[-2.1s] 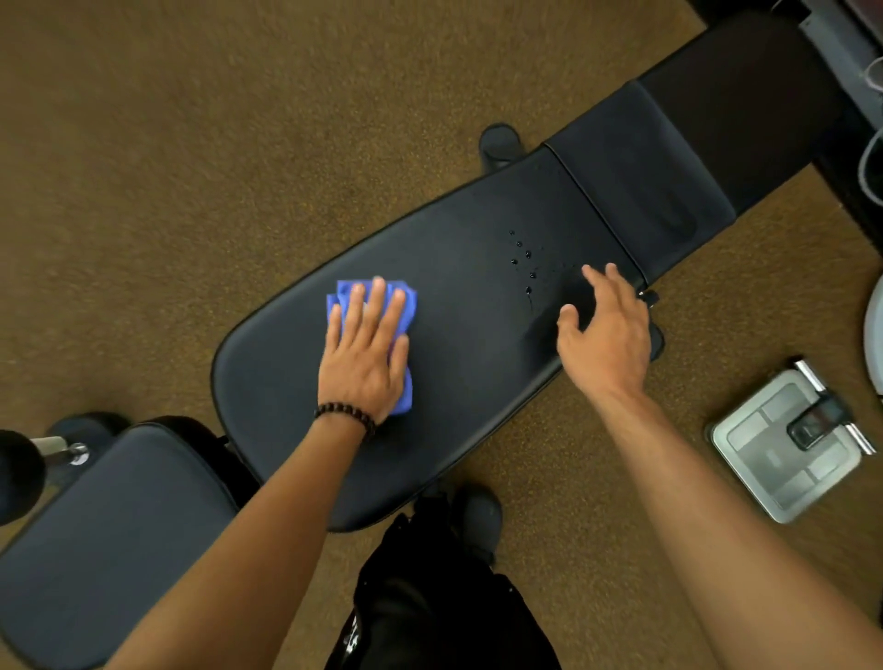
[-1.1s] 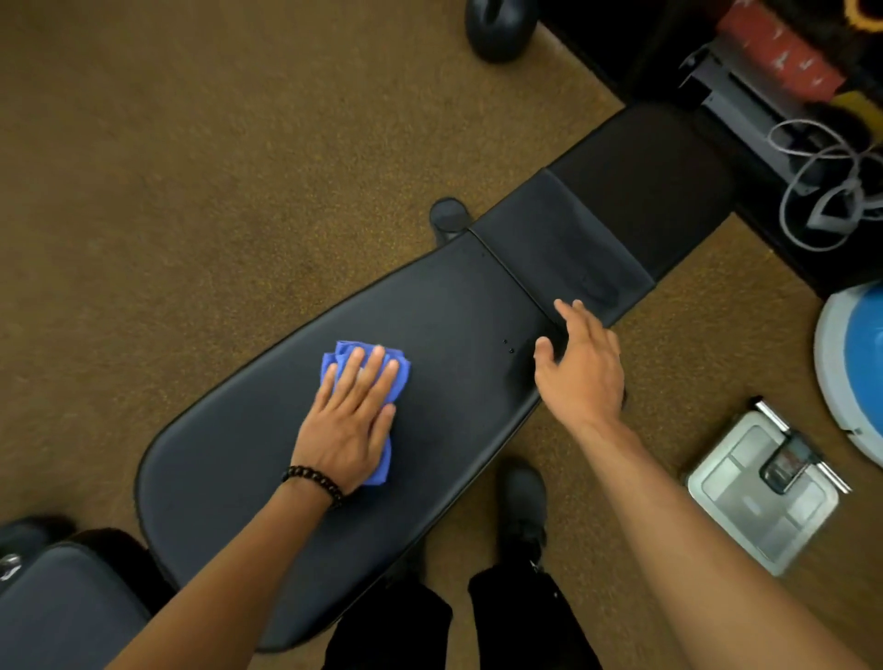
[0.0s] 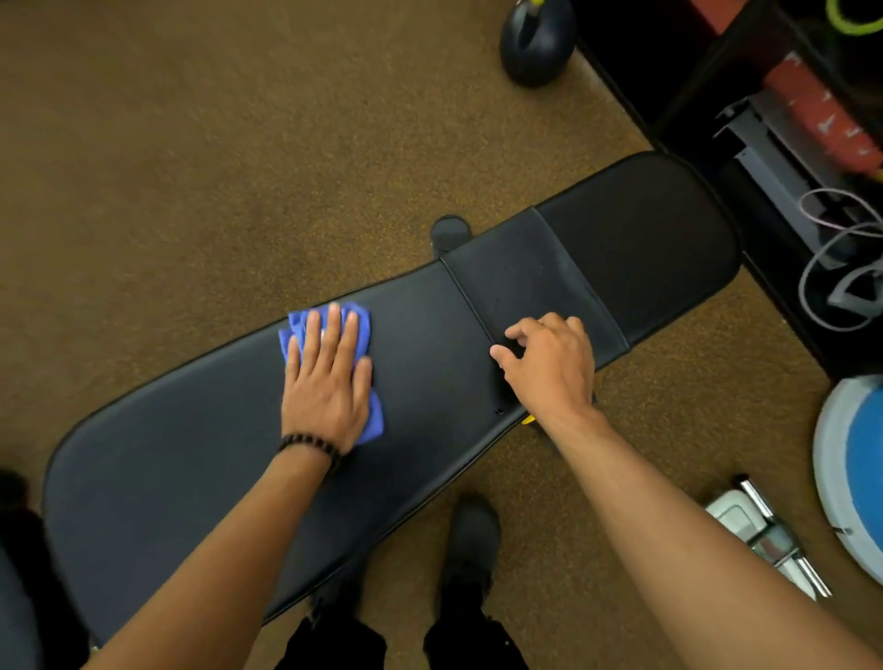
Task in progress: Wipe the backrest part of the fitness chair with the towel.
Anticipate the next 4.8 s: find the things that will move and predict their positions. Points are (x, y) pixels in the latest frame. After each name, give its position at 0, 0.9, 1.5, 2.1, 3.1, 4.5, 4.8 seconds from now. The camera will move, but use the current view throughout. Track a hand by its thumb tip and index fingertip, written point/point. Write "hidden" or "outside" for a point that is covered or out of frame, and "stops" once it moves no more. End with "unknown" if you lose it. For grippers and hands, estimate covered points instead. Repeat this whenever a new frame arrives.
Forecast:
blue microfiber towel: (331, 367) (477, 377) (466, 379) (382, 517) (530, 376) (501, 262) (503, 244)
left hand: (361, 363)/(348, 319) (488, 387)/(506, 343) (492, 394)/(499, 346) (360, 557)/(416, 522) (546, 396)/(563, 356) (524, 256)/(517, 218) (520, 223)/(497, 202)
right hand: (494, 343)/(513, 328) (529, 326)/(527, 333) (517, 332)/(515, 341) (532, 385)/(531, 375) (595, 320)/(590, 316) (627, 292)/(616, 271) (639, 298)/(634, 277)

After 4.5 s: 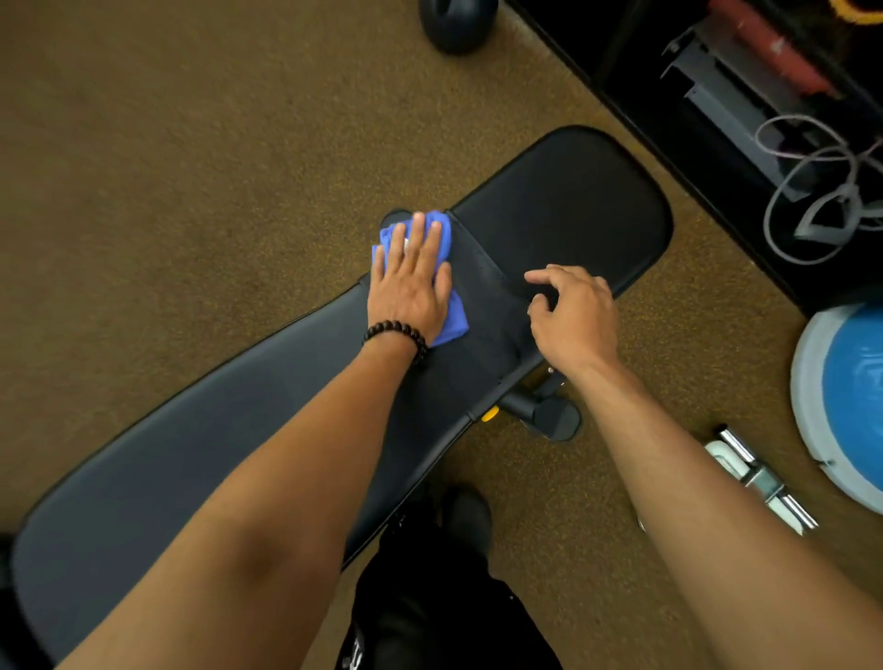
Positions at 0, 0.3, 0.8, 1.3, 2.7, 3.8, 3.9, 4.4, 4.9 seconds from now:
blue microfiber towel: (419, 276) (422, 255) (509, 345) (512, 337) (442, 264) (526, 315) (553, 316) (490, 219) (565, 317)
left hand: (440, 268)/(430, 227) (434, 232)/(411, 211) (517, 368)/(541, 320) (521, 360)/(542, 310) (471, 263)/(440, 211) (565, 321)/(556, 326) (557, 321)/(551, 323) (496, 187)/(499, 188) (577, 253)/(564, 280)
right hand: (542, 294)/(531, 272) (557, 297)/(552, 275) (569, 308)/(558, 283) (593, 343)/(588, 315) (512, 298)/(525, 275) (553, 352)/(568, 338) (549, 345)/(570, 336) (540, 263)/(549, 278) (568, 305)/(548, 295)

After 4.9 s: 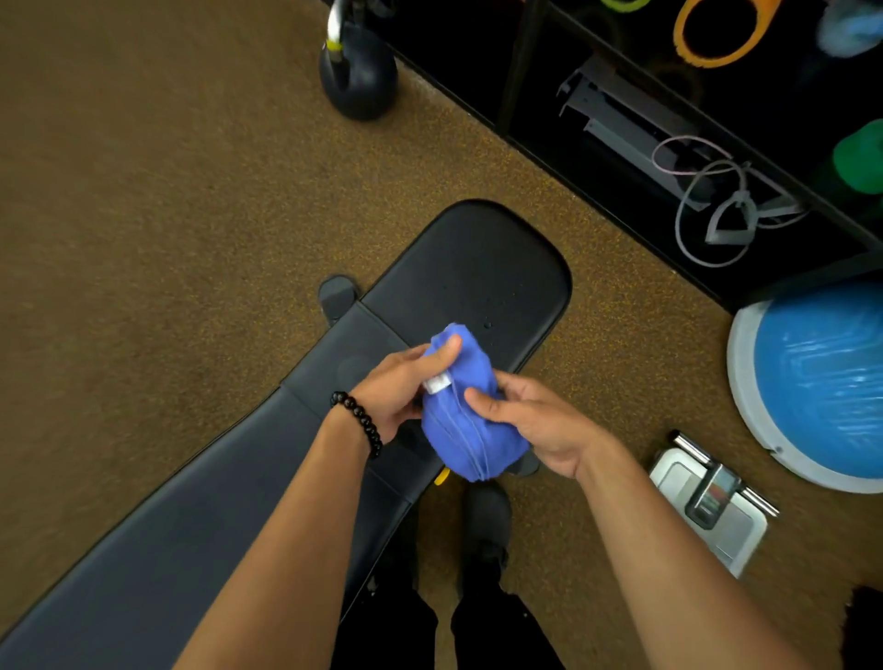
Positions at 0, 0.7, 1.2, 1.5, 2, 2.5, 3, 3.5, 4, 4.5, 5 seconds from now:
blue microfiber towel: (469, 405) (480, 389) (501, 354) (532, 315) (530, 311) (504, 254) (489, 318) (461, 236) (450, 296) (425, 256) (406, 271)
left hand: (466, 346)/(469, 361) (432, 341)/(422, 355) (414, 343)/(403, 333) (412, 343)/(403, 333) (411, 343)/(402, 333) (410, 344)/(402, 333) (409, 346)/(401, 334) (411, 346)/(402, 333) (410, 350)/(402, 334) (410, 345)/(402, 340) (409, 342)/(404, 342)
right hand: (465, 398)/(451, 384) (454, 381)/(518, 379) (483, 334)/(547, 342) (516, 295)/(575, 291) (500, 326)/(526, 294) (471, 265)/(494, 229) (460, 348)/(477, 303) (431, 252)/(446, 213) (427, 329)/(426, 280) (397, 277)/(395, 252) (373, 265)/(395, 267)

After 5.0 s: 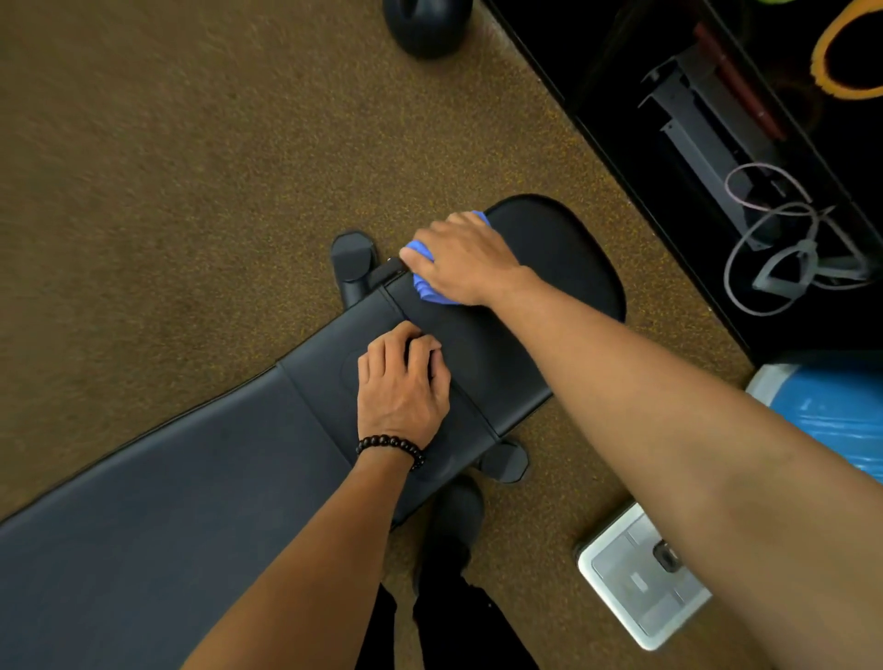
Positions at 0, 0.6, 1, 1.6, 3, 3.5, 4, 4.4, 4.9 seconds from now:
blue microfiber towel: (444, 263) (586, 287) (518, 394) (500, 318) (411, 340) (513, 485) (531, 446) (613, 304) (443, 251)
left hand: (432, 350)/(425, 346) (433, 350)/(426, 346) (432, 352)/(427, 347) (377, 344)/(404, 315) (336, 305)/(345, 293) (496, 402)/(487, 420) (537, 369)/(533, 397) (514, 321)/(530, 352) (346, 277)/(384, 302)
right hand: (408, 249)/(431, 254) (609, 240)/(608, 255) (567, 378)/(556, 382) (480, 328)/(490, 294) (396, 387)/(369, 346) (507, 460)/(482, 453) (564, 416)/(554, 408) (633, 263)/(625, 256) (377, 264)/(374, 266)

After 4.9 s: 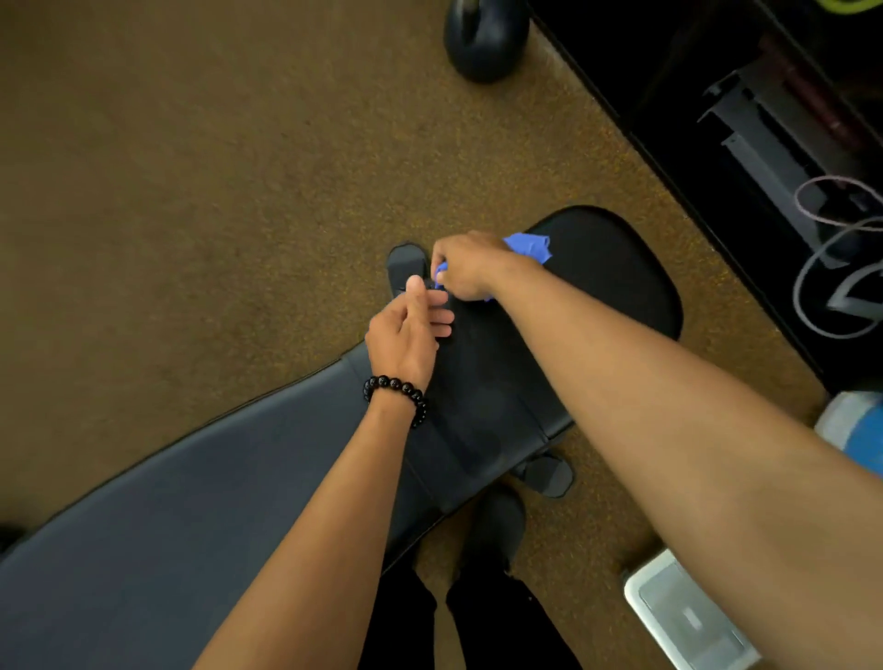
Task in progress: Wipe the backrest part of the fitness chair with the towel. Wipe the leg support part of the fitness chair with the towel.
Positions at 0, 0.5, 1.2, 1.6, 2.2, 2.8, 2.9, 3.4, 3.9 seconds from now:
blue microfiber towel: (499, 258) (364, 332) (299, 365) (104, 467) outside (298, 669) (321, 646) (348, 633) outside
left hand: (412, 278)/(445, 302) (388, 360)/(355, 286) (273, 376)/(288, 372) (55, 512)/(96, 479) outside (317, 646)/(312, 630) (348, 613)/(357, 607) (331, 654)/(354, 617) outside
right hand: (438, 268)/(435, 271) (341, 334)/(331, 334) (317, 380)/(312, 339) (167, 462)/(172, 433) (37, 573)/(50, 541) (121, 564)/(126, 534) (142, 551)/(146, 521) (175, 574)/(183, 567) outside

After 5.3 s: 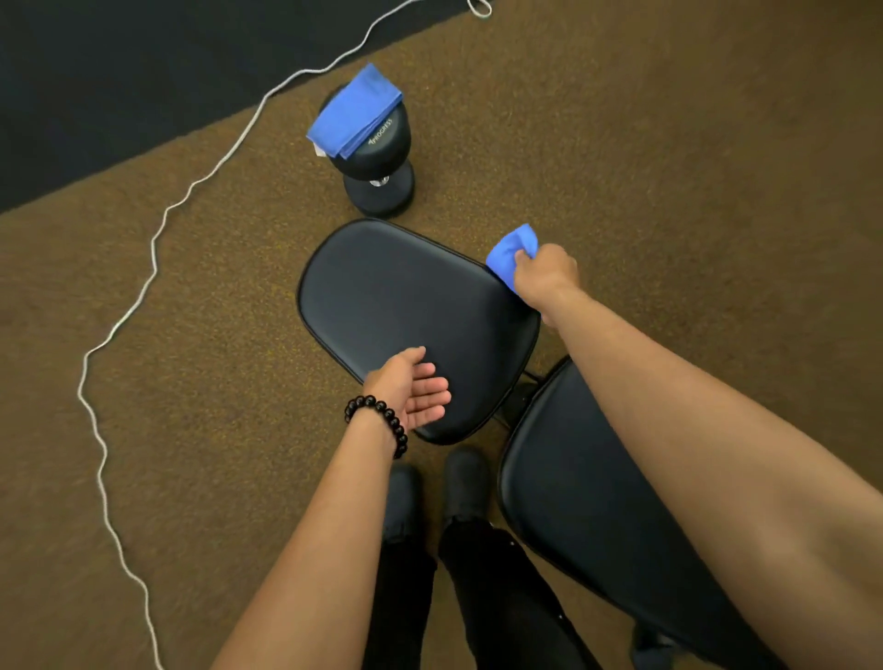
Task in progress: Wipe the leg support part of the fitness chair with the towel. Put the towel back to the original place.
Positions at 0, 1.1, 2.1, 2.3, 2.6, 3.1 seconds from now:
blue microfiber towel: (515, 258) (179, 173) outside (335, 17) (339, 52) (317, 20)
left hand: (426, 350)/(436, 373) (209, 214)/(218, 197) outside (314, 65)/(334, 72) (309, 124)/(327, 125) (319, 119)/(339, 144)
right hand: (526, 252)/(534, 264) (206, 187)/(213, 193) (344, 5)/outside (334, 76)/(333, 74) (311, 124)/(323, 124) (344, 116)/(364, 120)

